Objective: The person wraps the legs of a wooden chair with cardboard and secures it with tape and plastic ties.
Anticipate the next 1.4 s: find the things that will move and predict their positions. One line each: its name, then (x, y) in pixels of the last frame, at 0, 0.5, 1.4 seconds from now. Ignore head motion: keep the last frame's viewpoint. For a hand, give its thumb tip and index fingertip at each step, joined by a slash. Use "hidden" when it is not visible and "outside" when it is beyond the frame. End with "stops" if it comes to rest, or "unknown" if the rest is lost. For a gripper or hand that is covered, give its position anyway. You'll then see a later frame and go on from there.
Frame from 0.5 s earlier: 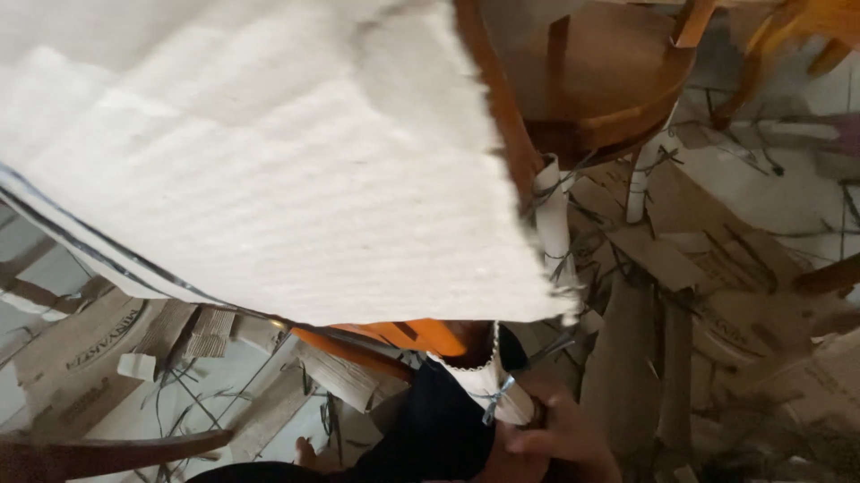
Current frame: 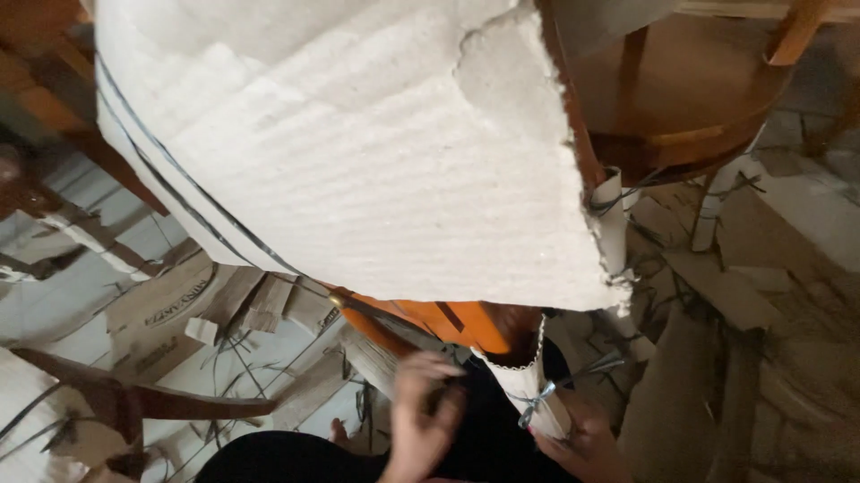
cardboard-wrapped wooden furniture piece with drawer: (370, 181) (424, 177) (457, 169)
left hand: (458, 393)/(457, 385) (383, 317)/(367, 286) (383, 319)/(370, 303)
right hand: (533, 426)/(536, 405) (559, 451)/(569, 405) (544, 382)/(559, 386)

